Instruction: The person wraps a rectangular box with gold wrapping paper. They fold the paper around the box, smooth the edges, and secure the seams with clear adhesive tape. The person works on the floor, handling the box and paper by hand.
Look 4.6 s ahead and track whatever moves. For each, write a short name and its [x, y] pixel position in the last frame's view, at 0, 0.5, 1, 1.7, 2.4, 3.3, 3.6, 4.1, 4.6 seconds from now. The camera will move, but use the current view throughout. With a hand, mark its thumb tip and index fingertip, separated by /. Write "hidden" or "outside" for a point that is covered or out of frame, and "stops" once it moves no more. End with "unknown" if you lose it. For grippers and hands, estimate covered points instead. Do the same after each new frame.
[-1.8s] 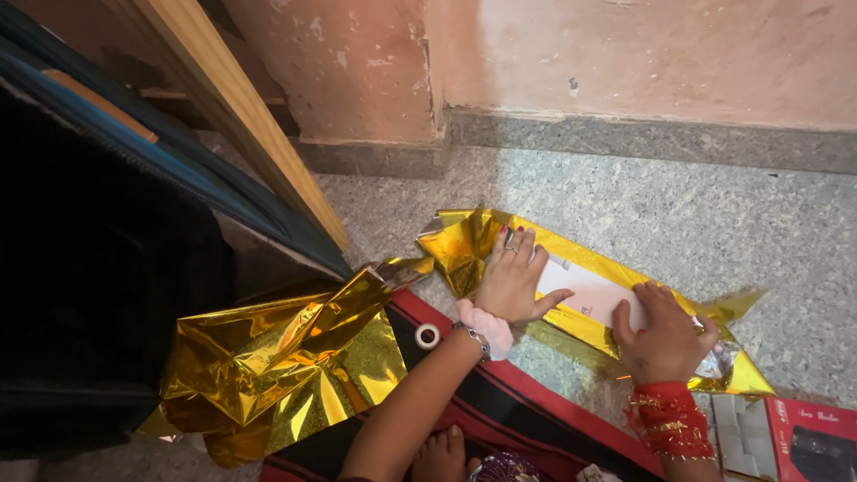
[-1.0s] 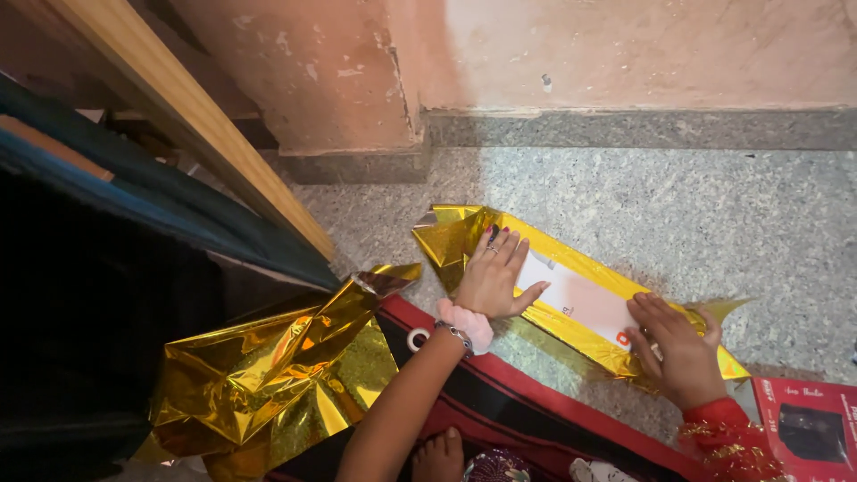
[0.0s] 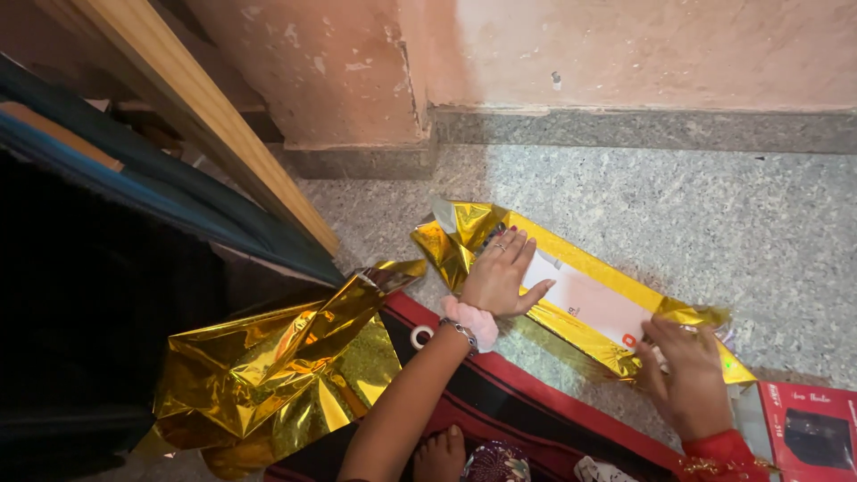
white rectangular box: [578, 295] [562, 289] [562, 282] [545, 280] stops
gold wrapping paper sheet: [565, 325] [551, 320] [548, 312] [520, 296] [520, 296] [518, 285] [520, 285] [517, 282] [515, 278]
small roll of clear tape: [422, 337] [422, 337] [422, 337] [420, 336] [480, 318] [537, 324] [544, 326] [553, 322] [536, 309]
left hand: [549, 281]/[528, 239] [544, 279]/[527, 236] [537, 268]/[533, 241] [422, 360]/[420, 338] [474, 344]/[476, 326] [526, 355]/[532, 334] [526, 353]/[536, 333] [544, 349]/[549, 330] [527, 335]/[539, 316]
right hand: [639, 344]/[645, 329] [543, 278]/[536, 231] [528, 303]/[539, 234] [518, 302]/[537, 235] [521, 301]/[537, 235] [536, 293]/[535, 233] [538, 291]/[536, 233] [537, 296]/[536, 234] [529, 296]/[535, 233]

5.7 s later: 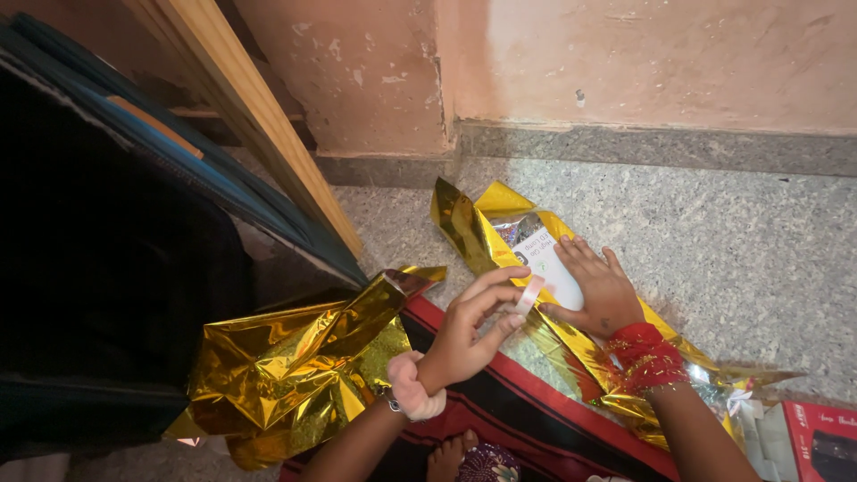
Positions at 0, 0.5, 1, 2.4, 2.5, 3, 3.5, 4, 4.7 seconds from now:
gold wrapping paper sheet: [548, 305] [547, 304] [547, 301] [541, 290] [541, 289] [544, 298] stops
small roll of clear tape: [529, 296] [529, 303] [537, 322] [550, 324] [551, 326] [541, 331] [548, 336] [545, 347] [532, 326]
left hand: [519, 319]/[528, 298] [526, 322]/[534, 308] [536, 335]/[531, 329] [551, 346]/[552, 334] [550, 346]/[549, 338] [522, 322]/[549, 324] [536, 347]/[544, 348] [544, 363]/[545, 352] [523, 344]/[541, 337]

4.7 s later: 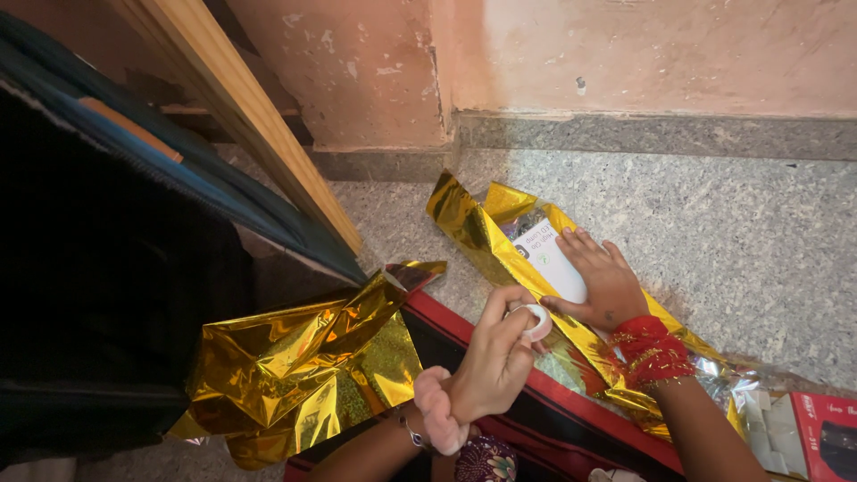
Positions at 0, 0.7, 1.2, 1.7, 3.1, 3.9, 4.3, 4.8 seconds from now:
small roll of clear tape: [532, 321] [537, 319] [538, 319] [535, 318] [549, 250] [560, 265] [553, 275] [550, 281]
left hand: [523, 340]/[541, 333] [529, 331]/[540, 325] [533, 336]/[542, 322] [532, 343]/[539, 323] [548, 259]/[549, 254] [557, 278]/[553, 271] [568, 281]/[536, 296] [555, 283]/[553, 288]

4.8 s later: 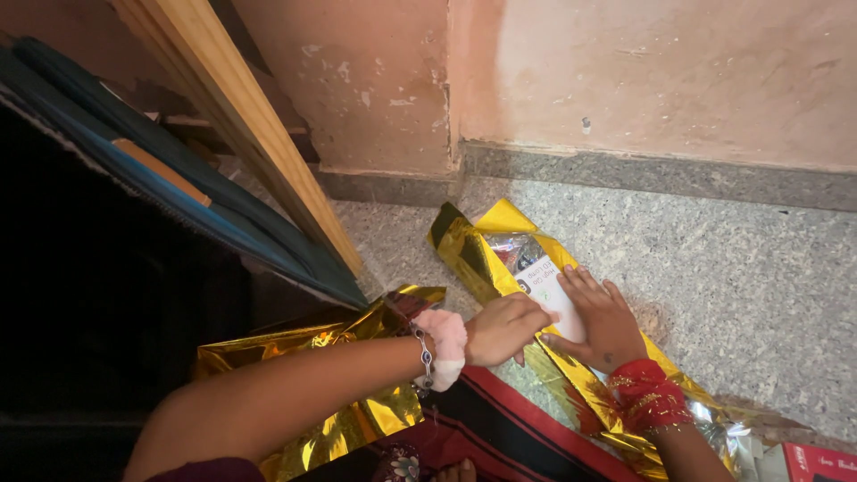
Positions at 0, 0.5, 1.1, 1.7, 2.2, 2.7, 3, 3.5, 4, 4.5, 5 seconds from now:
small roll of clear tape: [549, 317] [547, 317] [550, 316] [550, 315] [542, 314] [538, 317] [542, 315] [545, 287] [542, 267] [535, 260] [539, 256]
left hand: [555, 320]/[552, 324] [544, 329]/[545, 330] [545, 332]/[547, 326] [548, 314]/[538, 326] [543, 308]/[530, 336] [542, 312]/[530, 339] [542, 314]/[531, 339] [550, 297]/[535, 290] [543, 275]/[543, 276] [537, 271]/[540, 271] [539, 254]/[549, 256]

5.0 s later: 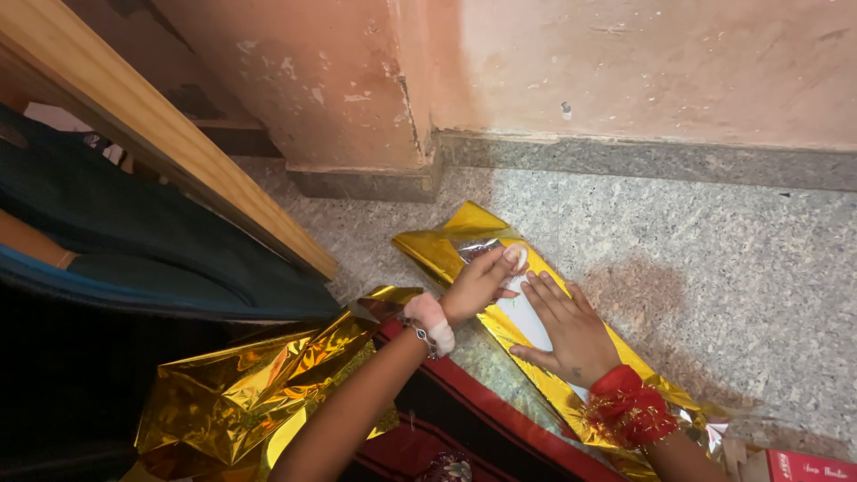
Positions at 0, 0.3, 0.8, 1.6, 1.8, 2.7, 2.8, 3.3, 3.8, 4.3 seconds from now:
left hand: [512, 256]/[526, 255] [514, 257]/[526, 258] [514, 256]/[524, 258] [516, 264]/[522, 270] [517, 264]/[523, 270] [522, 267]/[527, 260] [524, 269]/[525, 261] [509, 254]/[525, 246] stops
right hand: [511, 349]/[528, 284] [511, 349]/[526, 284] [510, 350]/[525, 286] [543, 288]/[552, 253] [524, 313]/[540, 268] [521, 323]/[531, 276] stops

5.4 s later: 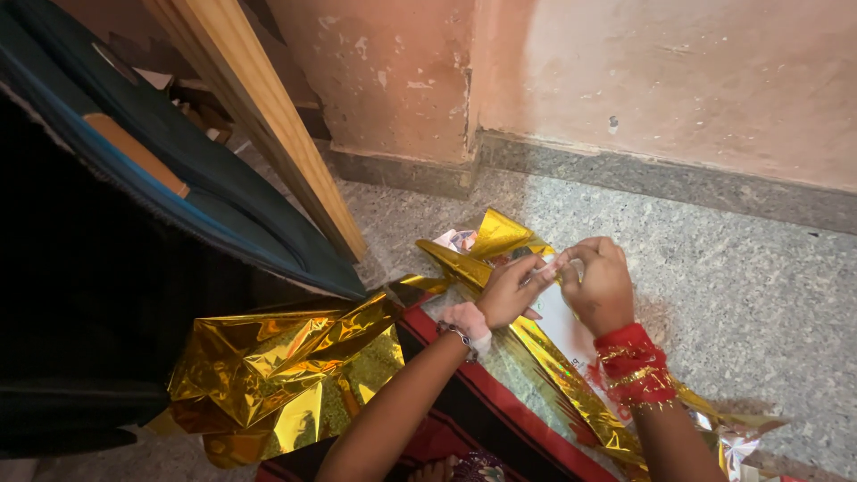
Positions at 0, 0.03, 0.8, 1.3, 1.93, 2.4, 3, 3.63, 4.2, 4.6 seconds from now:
left hand: [554, 274]/[552, 278] [554, 274]/[552, 278] [548, 272]/[550, 277] [547, 275]/[548, 275] [556, 283]/[539, 282] [549, 274]/[544, 274] [553, 267]/[551, 255] [540, 262]/[539, 271] [546, 272]/[541, 275] [549, 276]/[541, 275]
right hand: [566, 266]/[564, 259] [567, 266]/[564, 260] [576, 251]/[568, 257] [571, 257]/[564, 258] [560, 267]/[558, 263] [564, 259]/[561, 261] [560, 267]/[557, 265] stops

